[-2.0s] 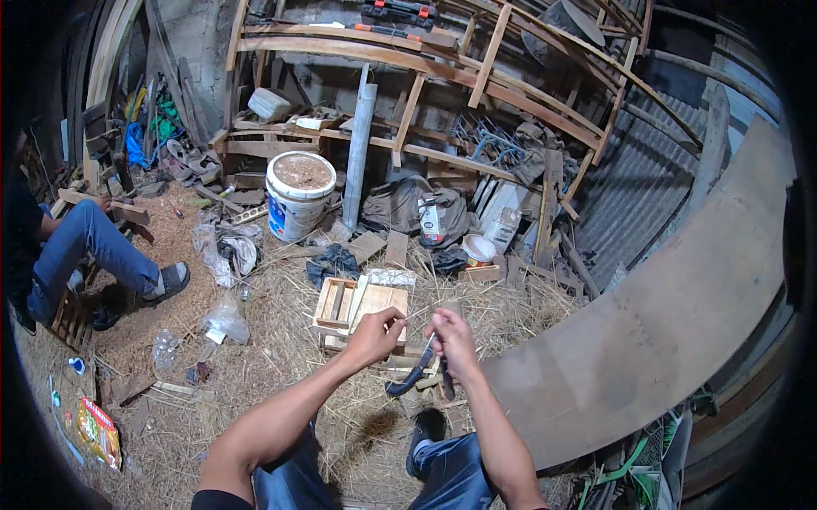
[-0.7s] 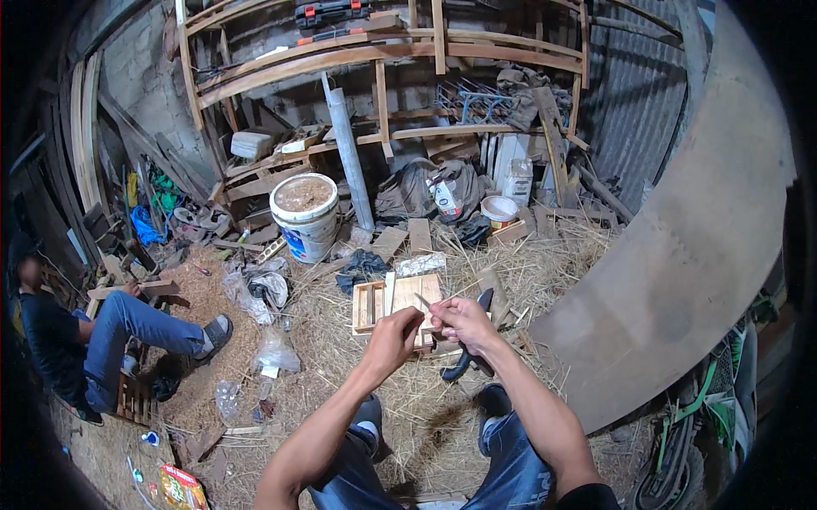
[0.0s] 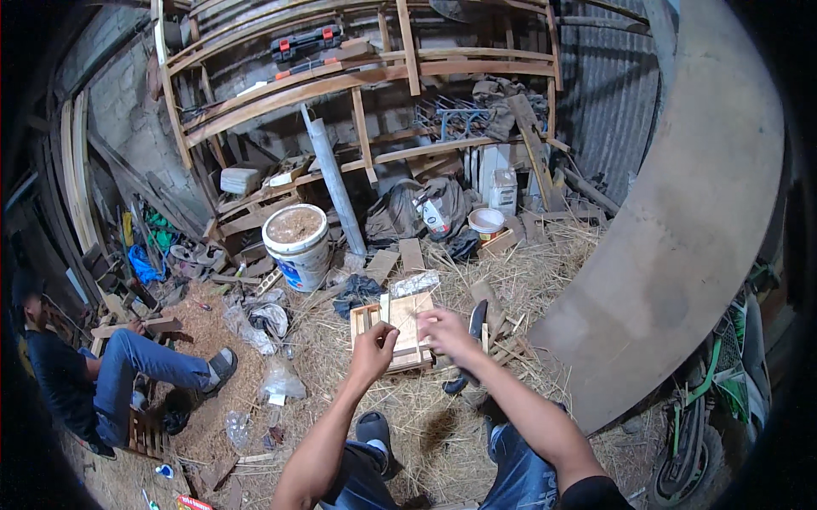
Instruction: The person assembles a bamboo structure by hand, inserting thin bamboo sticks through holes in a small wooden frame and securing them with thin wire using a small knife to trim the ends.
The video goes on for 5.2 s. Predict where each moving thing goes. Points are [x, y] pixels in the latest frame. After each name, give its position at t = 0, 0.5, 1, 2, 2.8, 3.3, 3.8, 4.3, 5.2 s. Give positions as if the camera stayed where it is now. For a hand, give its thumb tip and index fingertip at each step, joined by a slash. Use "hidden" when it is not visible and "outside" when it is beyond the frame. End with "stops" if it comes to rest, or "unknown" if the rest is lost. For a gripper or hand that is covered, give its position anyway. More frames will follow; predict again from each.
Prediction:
thin bamboo stick: [440, 317] [445, 324] [432, 316] [458, 312] [452, 313] [410, 314] [450, 305] [435, 310] [438, 306]
small dark-handled knife: [452, 349] [449, 359] [494, 334] [456, 341] [446, 349] [499, 340] [471, 347] [434, 355] [450, 344]
left hand: [394, 334]/[392, 334] [402, 344]/[399, 344] [400, 343]/[398, 343] [414, 341]/[411, 338] [406, 340]/[405, 339] [377, 338]/[376, 340] [416, 344]/[414, 340] [401, 340]/[400, 338] [397, 341]/[398, 338]
right hand: [421, 322]/[419, 321] [423, 325]/[422, 328] [485, 290]/[482, 293] [434, 316]/[437, 328] [425, 319]/[420, 325] [479, 311]/[474, 321] [448, 307]/[441, 312] [419, 329]/[412, 328] [432, 318]/[424, 315]

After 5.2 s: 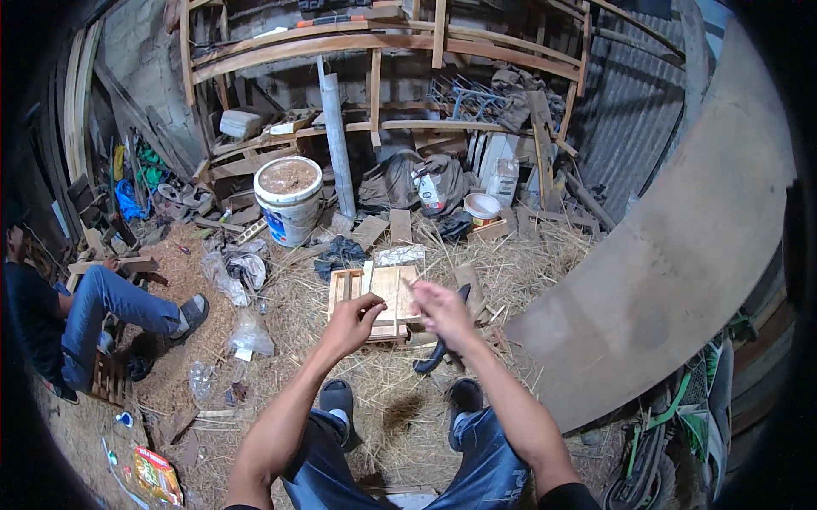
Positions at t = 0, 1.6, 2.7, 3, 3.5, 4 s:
thin bamboo stick: [428, 279] [419, 287] [363, 241] [395, 308] [350, 292] [368, 315]
small dark-handled knife: [434, 321] [453, 330] [447, 331] [432, 324] [422, 321] [432, 308]
left hand: [380, 309]/[380, 307] [382, 307]/[380, 305] [372, 276]/[375, 276] [379, 271]/[379, 272] [352, 276]/[357, 268] [376, 281]/[385, 263]
right hand: [420, 291]/[411, 286] [437, 290]/[430, 289] [427, 285]/[421, 296] [401, 312]/[400, 312] [414, 291]/[400, 292] [405, 288]/[401, 276]

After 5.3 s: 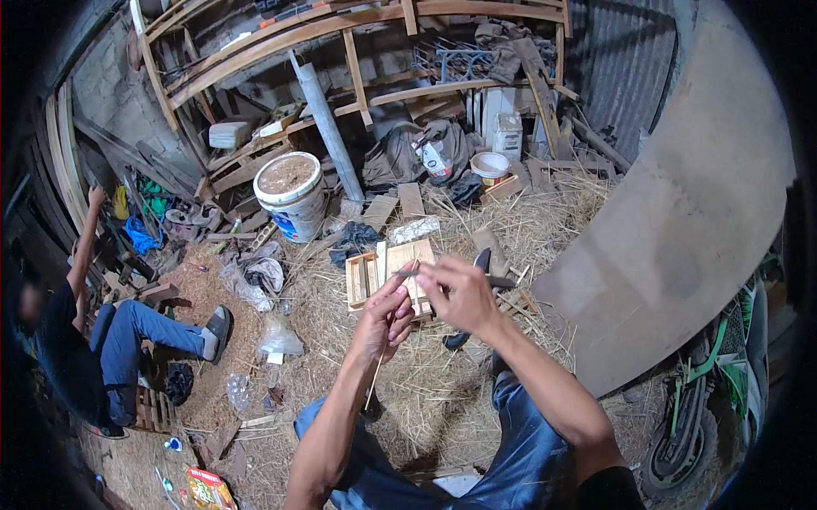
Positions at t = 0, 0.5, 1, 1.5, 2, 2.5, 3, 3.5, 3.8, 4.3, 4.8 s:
thin bamboo stick: [388, 334] [391, 331] [392, 334] [389, 319] [391, 317] [388, 330] [400, 315] [440, 274] [445, 268] [449, 247] [447, 266]
small dark-handled knife: [457, 278] [447, 272] [447, 269] [473, 267] [449, 276] [465, 267] [461, 307] [493, 266] [450, 301] [461, 308] [461, 300]
left hand: [404, 289]/[411, 266] [402, 279]/[410, 259] [404, 287]/[413, 266] [406, 294]/[416, 272] [403, 286]/[413, 261] [406, 288]/[418, 265] [410, 286]/[420, 285] [395, 306]/[393, 304] [395, 291]/[393, 288] [393, 298]/[395, 290] [381, 307]/[385, 301]
right hand: [427, 273]/[426, 262] [422, 273]/[423, 262] [427, 266]/[427, 254] [444, 253]/[445, 246] [425, 278]/[425, 266] [438, 252]/[439, 245] [438, 271]/[430, 264] [485, 230]/[472, 232] [432, 274]/[422, 266] [434, 270]/[427, 273] [439, 268]/[433, 275]

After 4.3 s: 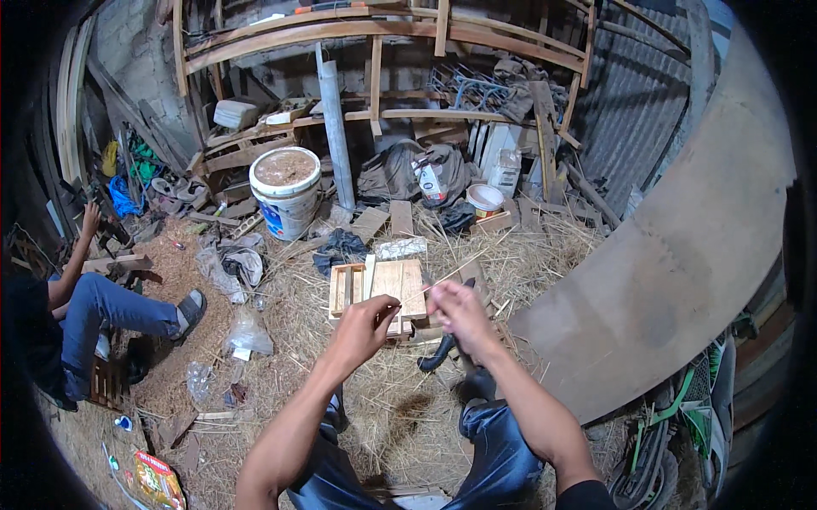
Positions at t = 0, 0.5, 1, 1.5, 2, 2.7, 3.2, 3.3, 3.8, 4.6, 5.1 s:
thin bamboo stick: [453, 272] [447, 289] [415, 287] [366, 240] [389, 293] [374, 303] [420, 307] [421, 309] [439, 283] [445, 285] [446, 295]
small dark-handled knife: [454, 331] [455, 324] [489, 318] [433, 327] [467, 321] [434, 333] [429, 316] [428, 313] [474, 315] [477, 315] [438, 316]
left hand: [390, 314]/[393, 306] [377, 321]/[381, 315] [364, 302]/[362, 300] [395, 292]/[394, 293] [330, 269]/[333, 268] [333, 268]/[334, 267] [387, 295]/[384, 284] [386, 298]/[386, 292] [400, 315]/[400, 318] [404, 318]/[402, 319] [406, 309]/[407, 311]
right hand: [434, 291]/[426, 294] [438, 291]/[430, 296] [475, 282]/[464, 288] [403, 314]/[405, 312] [436, 316]/[438, 315] [399, 331]/[407, 330] [412, 300]/[407, 300] [417, 300]/[410, 291] [449, 281]/[439, 287] [458, 273]/[453, 281] [416, 294]/[414, 304]

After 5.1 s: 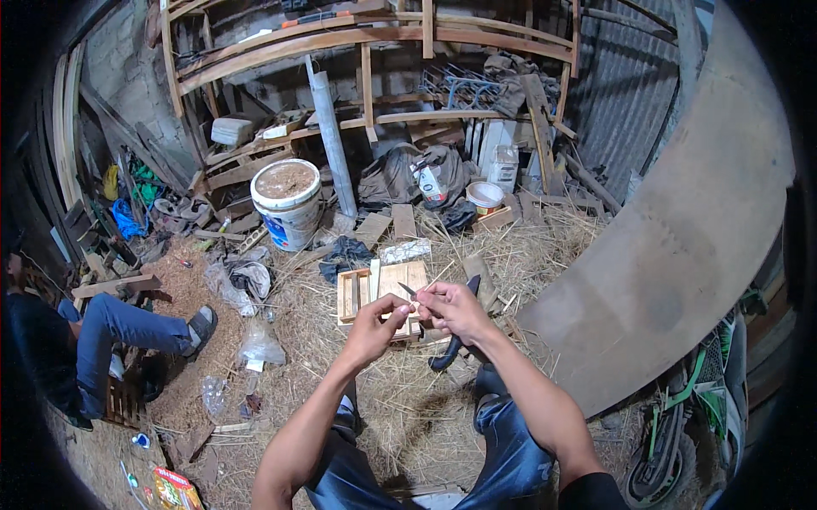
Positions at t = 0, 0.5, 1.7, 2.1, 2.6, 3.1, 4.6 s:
thin bamboo stick: [449, 293] [451, 274] [437, 286] [437, 301] [442, 290] [444, 311] [436, 296]
small dark-handled knife: [443, 314] [467, 310] [461, 329] [515, 297] [453, 316] [441, 331] [479, 316]
right hand: [420, 294]/[419, 304] [446, 280]/[444, 286] [443, 289]/[436, 295] [505, 253]/[498, 255] [434, 288]/[426, 295] [425, 297]/[422, 308] [461, 275]/[454, 280]

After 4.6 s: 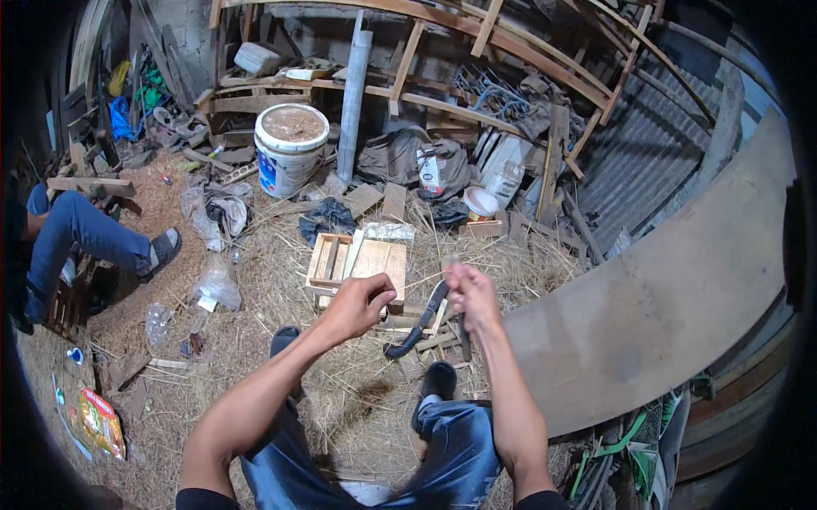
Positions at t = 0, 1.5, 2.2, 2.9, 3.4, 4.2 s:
thin bamboo stick: [428, 284] [418, 288] [429, 251] [438, 224] [386, 304] [489, 249]
small dark-handled knife: [460, 316] [438, 310] [438, 301] [435, 301] [412, 312] [451, 295]
small wooden frame: [331, 259] [331, 256] [376, 247] [402, 258] [384, 288] [398, 244]
left hand: [396, 296]/[390, 296] [329, 284]/[332, 280] [377, 255]/[367, 251] [397, 320]/[401, 307] [384, 270]/[388, 272] [397, 278]/[395, 262]
right hand: [454, 271]/[445, 274] [422, 302]/[427, 301] [422, 271]/[416, 278] [426, 263]/[415, 266] [384, 298]/[386, 299] [439, 262]/[434, 264]

